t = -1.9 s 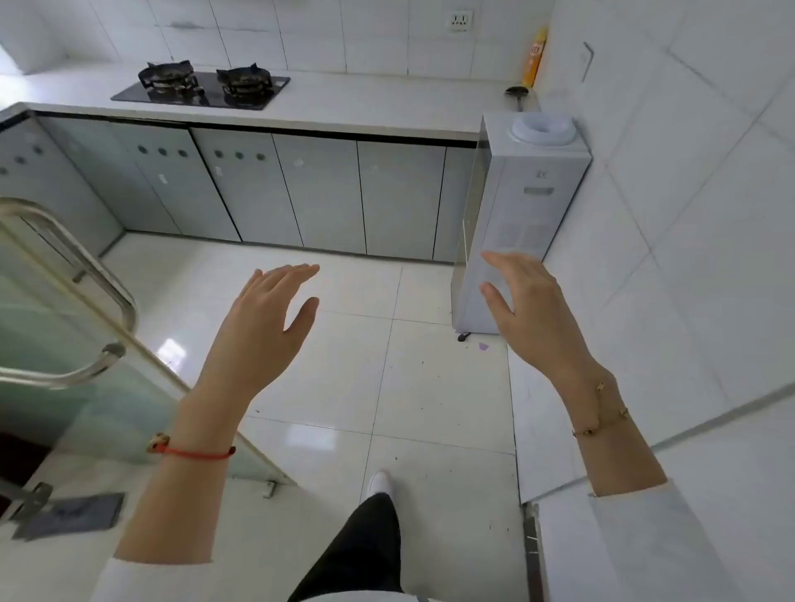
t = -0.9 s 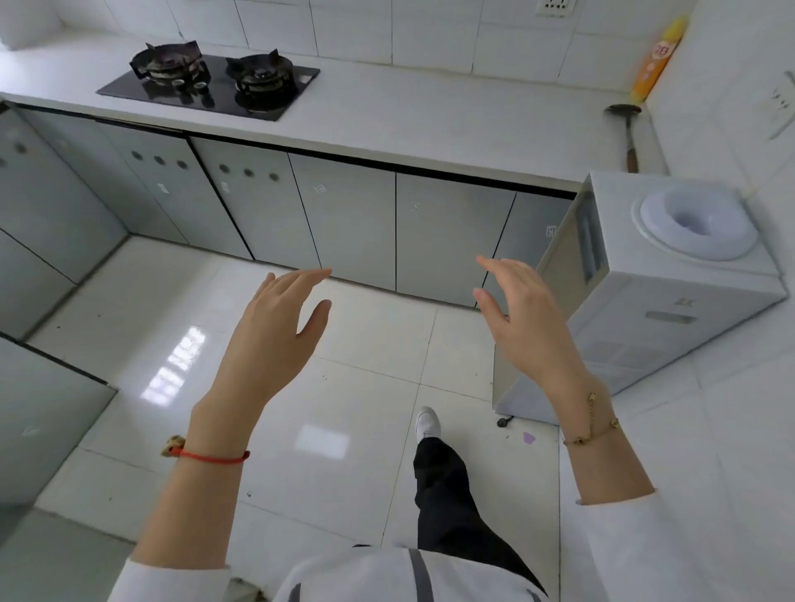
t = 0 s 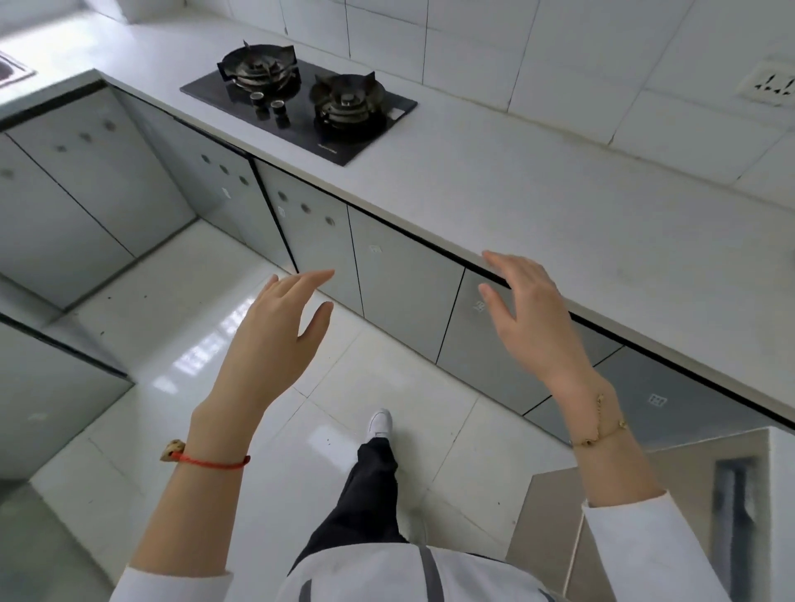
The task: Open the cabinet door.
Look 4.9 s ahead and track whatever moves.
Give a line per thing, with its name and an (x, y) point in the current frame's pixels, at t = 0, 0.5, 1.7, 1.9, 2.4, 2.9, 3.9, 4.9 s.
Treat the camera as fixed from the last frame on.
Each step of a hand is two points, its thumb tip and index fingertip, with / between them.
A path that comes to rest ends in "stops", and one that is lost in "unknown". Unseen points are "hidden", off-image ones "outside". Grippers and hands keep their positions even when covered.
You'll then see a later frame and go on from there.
grey cabinet door with black trim (left-hinged): (401, 284) (401, 284) (401, 284) (401, 284) (401, 284) (401, 284) (399, 282) (371, 300)
left hand: (324, 304)/(332, 274) (347, 189)/(356, 171) (404, 219)/(411, 207) (407, 250)/(413, 238) (403, 291)/(409, 279) (429, 275)/(434, 265) (428, 274)/(433, 270) (374, 334)/(360, 312)
right hand: (485, 283)/(485, 253) (461, 188)/(468, 170) (491, 224)/(495, 210) (480, 254)/(482, 242) (459, 296)/(465, 283) (458, 293)/(465, 278) (450, 291)/(454, 273) (376, 322)/(371, 306)

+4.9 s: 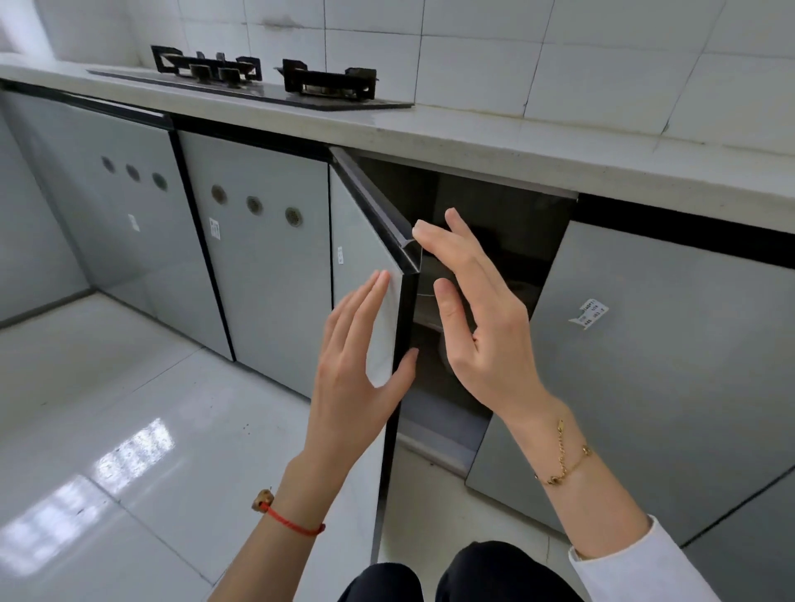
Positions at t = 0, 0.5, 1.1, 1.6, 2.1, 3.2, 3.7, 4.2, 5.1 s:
grey cabinet door with black trim (left-hinged): (363, 348) (311, 351) (275, 352) (265, 330) (268, 342) (253, 319) stops
grey cabinet door with black trim (right-hinged): (634, 385) (634, 385) (634, 385) (634, 385) (634, 385) (634, 385) (634, 385) (675, 385) (652, 491)
left hand: (414, 346)/(382, 278) (277, 343)/(249, 281) (136, 322)/(96, 262) (89, 299)/(54, 242) (98, 310)/(46, 243) (526, 271)/(524, 234) (569, 263)/(567, 240) (563, 282)/(567, 267) (688, 466)/(710, 403)
right hand: (441, 276)/(426, 232) (285, 266)/(256, 219) (135, 246)/(93, 190) (85, 231)/(40, 171) (121, 239)/(83, 176) (587, 238)/(600, 200) (584, 237)/(597, 203) (586, 243)/(600, 207) (719, 373)/(790, 340)

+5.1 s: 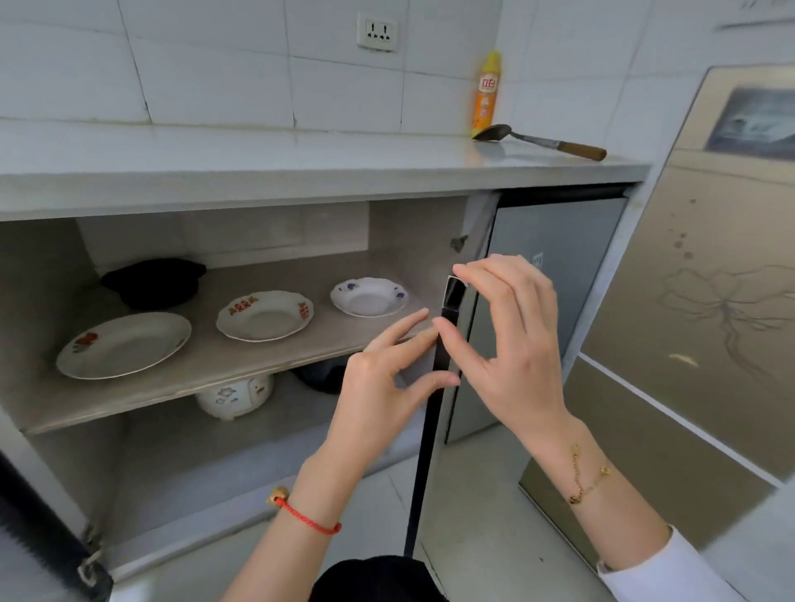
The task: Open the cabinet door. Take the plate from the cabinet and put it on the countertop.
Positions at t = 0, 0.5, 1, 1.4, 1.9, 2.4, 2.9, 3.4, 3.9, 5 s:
grey cabinet door with black trim (right-hinged): (441, 397) (516, 399) (548, 379) (555, 369) (560, 373) (559, 380) (559, 414) stops
left hand: (459, 375)/(445, 324) (609, 399)/(592, 340) (681, 403)/(692, 343) (686, 378)/(714, 326) (704, 365)/(723, 316) (630, 336)/(633, 286) (391, 302)/(383, 256) (164, 328)/(146, 289) (88, 361)/(69, 348) (79, 378)/(72, 366)
right hand: (445, 306)/(464, 266) (622, 335)/(646, 285) (748, 328)/(774, 284) (783, 310)/outside (780, 309)/outside (733, 300)/(756, 252) (482, 285)/(481, 243) (283, 296)/(276, 266) (204, 315)/(203, 299) (192, 332)/(182, 332)

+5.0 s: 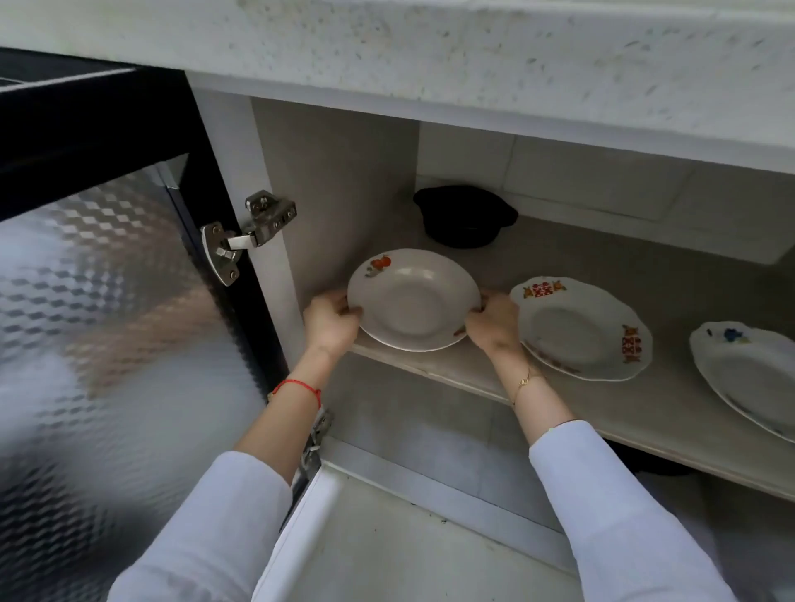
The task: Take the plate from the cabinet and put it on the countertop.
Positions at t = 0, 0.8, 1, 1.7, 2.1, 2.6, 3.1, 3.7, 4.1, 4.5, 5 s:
round white plate with orange fruit print: (414, 299) (401, 511) (396, 575) (359, 562) hidden hidden hidden outside outside outside outside
left hand: (355, 314)/(356, 296) (294, 540)/(297, 473) outside/(277, 531) outside/(190, 537) unknown
right hand: (472, 314)/(461, 306) (520, 540)/(510, 494) outside/(522, 551) outside/(523, 537) unknown

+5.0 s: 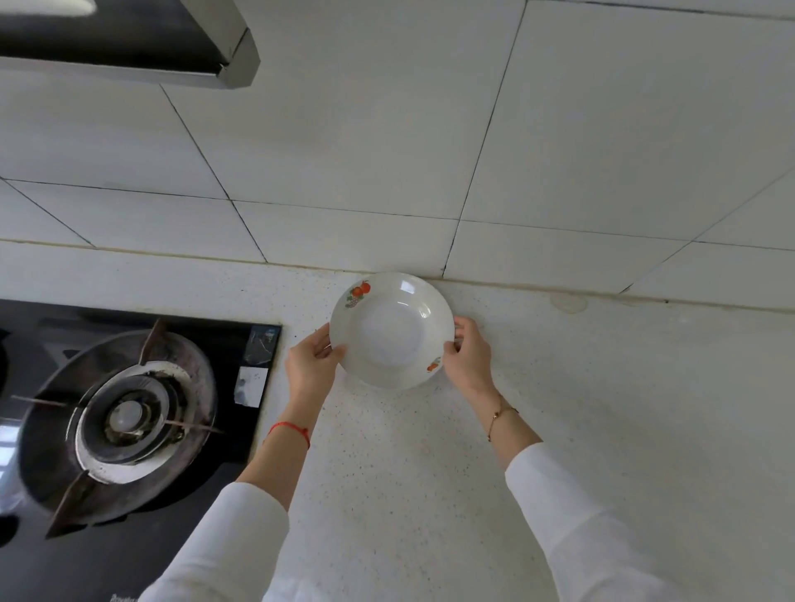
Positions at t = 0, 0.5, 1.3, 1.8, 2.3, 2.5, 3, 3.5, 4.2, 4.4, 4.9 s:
left hand: (343, 350)/(332, 325) (327, 357)/(316, 328) outside outside outside outside outside outside (453, 531)/(443, 509) (454, 525)/(448, 503) (457, 532)/(452, 511)
right hand: (452, 345)/(451, 323) (475, 345)/(487, 320) outside outside outside outside outside outside (524, 533)/(526, 522) (518, 521)/(522, 516) (518, 529)/(511, 520)

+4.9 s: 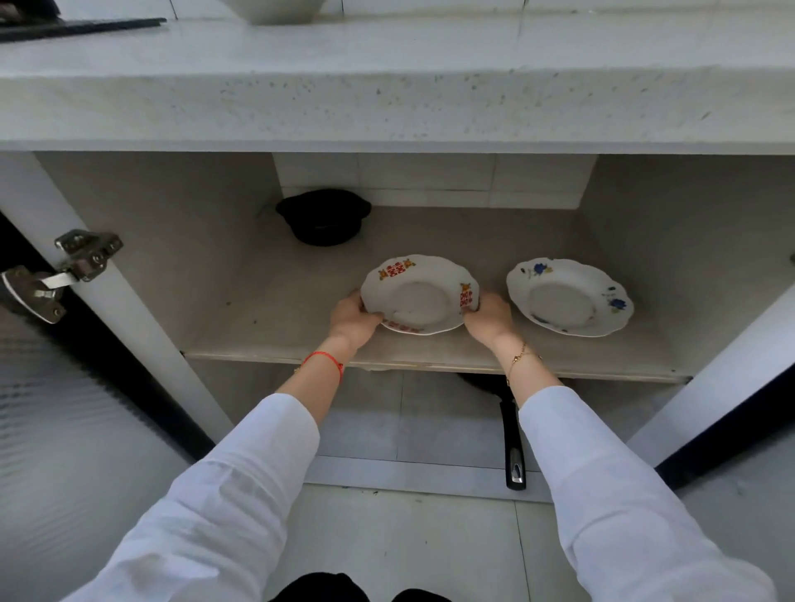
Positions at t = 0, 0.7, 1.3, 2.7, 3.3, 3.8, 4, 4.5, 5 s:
scalloped white plate with red pattern: (420, 294) (403, 378) (358, 440) hidden hidden hidden hidden outside outside
left hand: (383, 314)/(378, 296) (353, 404)/(340, 347) (310, 455)/(289, 385) unknown
right hand: (470, 311)/(462, 310) (461, 381)/(457, 349) (449, 427)/(449, 376) unknown

